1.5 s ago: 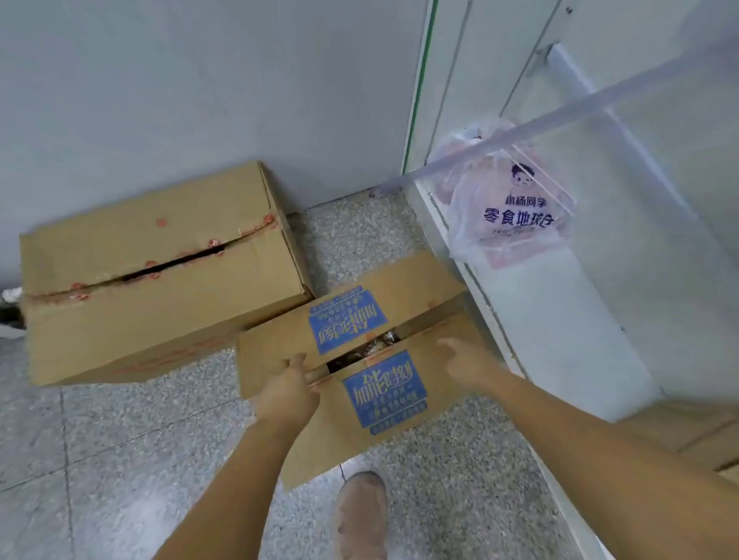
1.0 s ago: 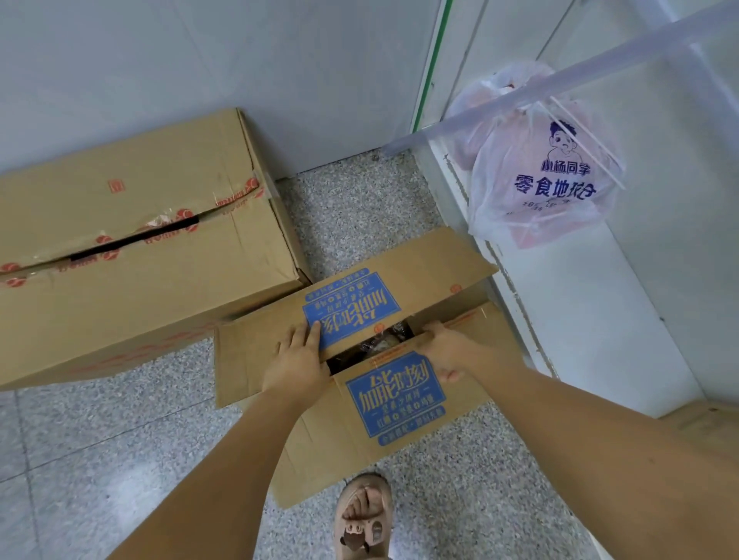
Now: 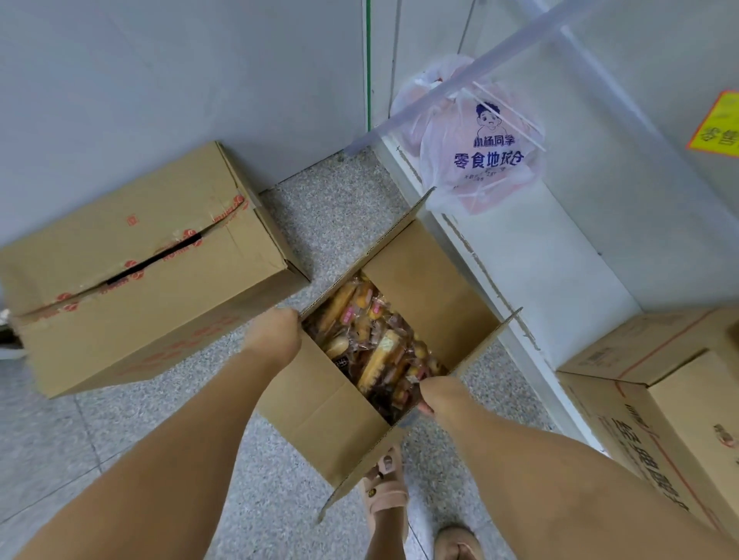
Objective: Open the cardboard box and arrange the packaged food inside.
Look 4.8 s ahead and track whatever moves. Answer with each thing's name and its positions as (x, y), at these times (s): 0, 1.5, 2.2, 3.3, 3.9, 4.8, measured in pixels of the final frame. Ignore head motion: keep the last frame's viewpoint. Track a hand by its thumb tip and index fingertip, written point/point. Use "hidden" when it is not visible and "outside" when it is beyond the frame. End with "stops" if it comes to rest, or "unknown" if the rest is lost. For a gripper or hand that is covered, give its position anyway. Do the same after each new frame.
cardboard box with blue labels: (369, 352) hidden outside outside outside outside

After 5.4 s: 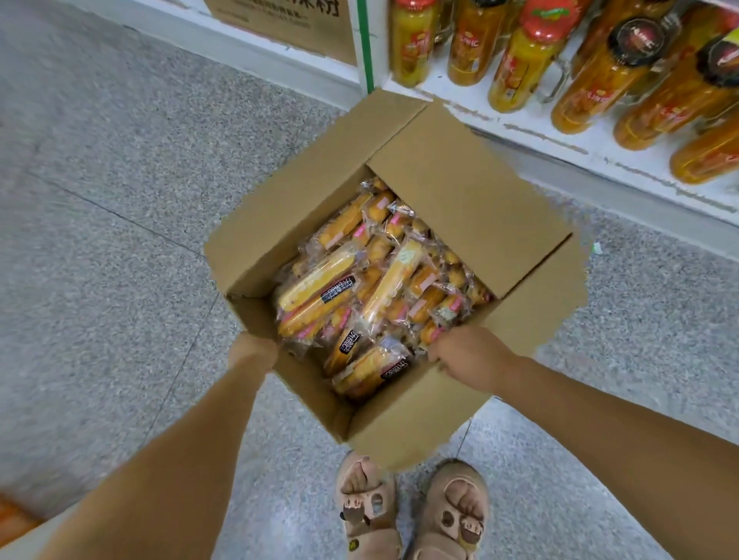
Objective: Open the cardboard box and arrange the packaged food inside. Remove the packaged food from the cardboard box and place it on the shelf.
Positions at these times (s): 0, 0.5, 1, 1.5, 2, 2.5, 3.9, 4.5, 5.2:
cardboard box with blue labels: (387, 283) (367, 291) (381, 291) (383, 304) stops
wrapped bread stick with pink tip: (318, 307) (318, 307) (318, 307) (318, 307) (274, 260) hidden hidden hidden hidden
wrapped bread stick with pink tip: (318, 277) (318, 277) (318, 277) (318, 277) (290, 248) hidden hidden hidden hidden
left hand: (267, 348)/(264, 352) (421, 388)/(415, 366) (385, 398)/(417, 372) (335, 293)/(342, 306) (321, 280)/(322, 283) (238, 171)/(256, 167) unknown
right hand: (447, 360)/(438, 358) (433, 316)/(432, 274) (544, 277)/(558, 260) (503, 258)/(510, 243) (328, 285)/(325, 243) (308, 131)/(317, 175) unknown

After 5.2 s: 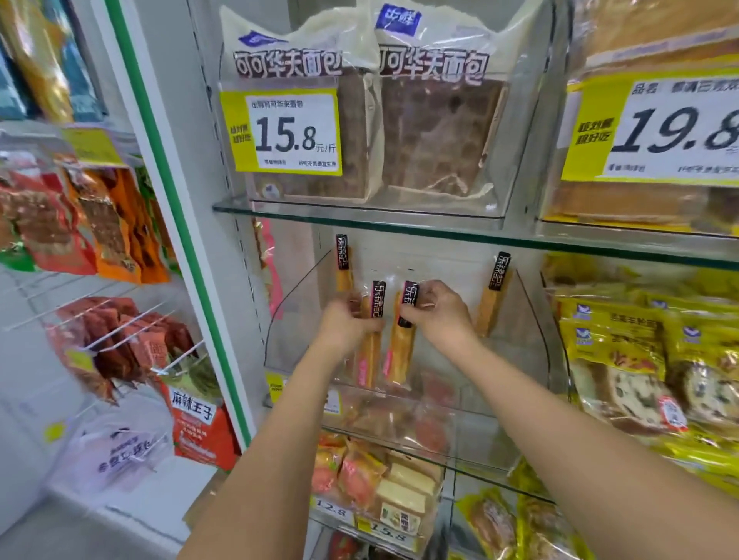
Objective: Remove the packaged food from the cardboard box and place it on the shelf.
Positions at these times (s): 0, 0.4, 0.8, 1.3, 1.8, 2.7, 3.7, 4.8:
wrapped bread stick with pink tip: (371, 333) (369, 290) (367, 285) (370, 277) stops
wrapped bread stick with pink tip: (403, 333) (402, 301) (394, 287) (393, 285) stops
left hand: (383, 323)/(370, 305) (378, 303)/(362, 293) (371, 294)/(363, 295) (373, 286)/(361, 289) (359, 291)/(356, 294) (247, 508)/(238, 528) outside outside
right hand: (397, 305)/(410, 293) (390, 310)/(392, 306) (389, 290)/(390, 290) (390, 291)/(394, 297) (384, 285)/(399, 303) (281, 417)/(318, 465) outside outside

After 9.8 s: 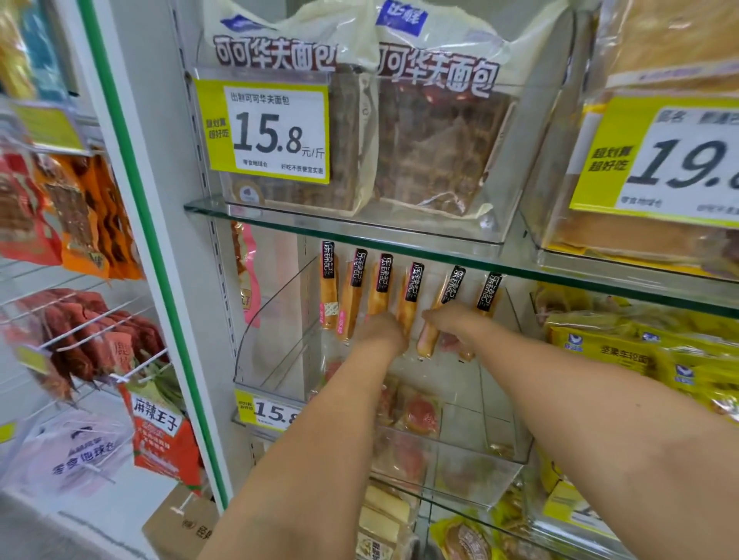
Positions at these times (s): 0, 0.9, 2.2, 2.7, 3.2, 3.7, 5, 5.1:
left hand: (391, 340)/(385, 331) (393, 340)/(392, 343) outside outside outside outside outside outside
right hand: (425, 318)/(428, 337) (424, 320)/(444, 312) outside outside outside outside outside outside

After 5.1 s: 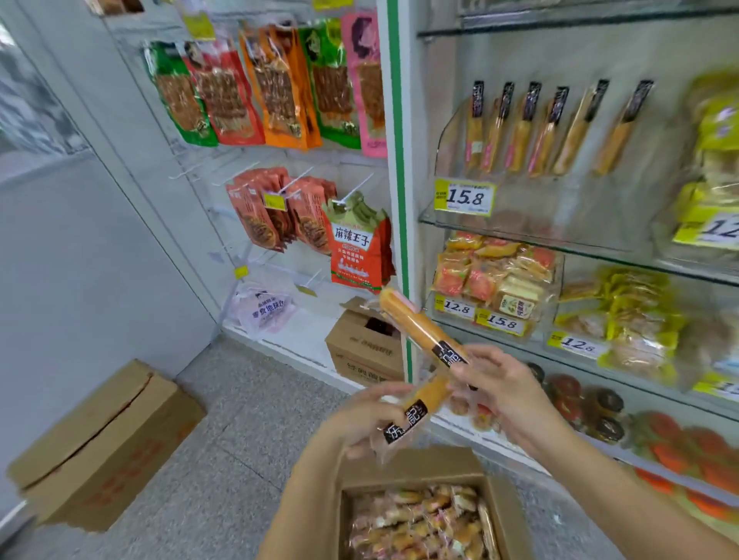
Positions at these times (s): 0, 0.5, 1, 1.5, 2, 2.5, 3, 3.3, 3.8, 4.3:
wrapped bread stick with black label: (413, 412) (437, 269) (479, 126) (507, 134) (502, 144) (502, 136) (496, 141) (494, 148) (474, 133) (479, 134)
wrapped bread stick with black label: (427, 334) (574, 206) (702, 91) (613, 118) (604, 127) (604, 126) (610, 106) stops
left hand: (406, 432)/(419, 397) (404, 259)/(399, 247) (479, 127)/(461, 113) (515, 132)/(508, 118) (505, 139)/(499, 132) (508, 127)/(495, 113) (504, 121)/(489, 98) (501, 117)/(478, 94) (466, 162)/(469, 161) (461, 165)/(468, 160)
right hand: (451, 372)/(453, 356) (605, 209)/(626, 190) (674, 126)/(704, 84) (611, 114)/(634, 89) (604, 111)/(627, 84) (605, 108)/(626, 79) (538, 138)/(536, 115) (485, 158)/(490, 139) (464, 129)/(481, 139) (474, 135)/(493, 143)

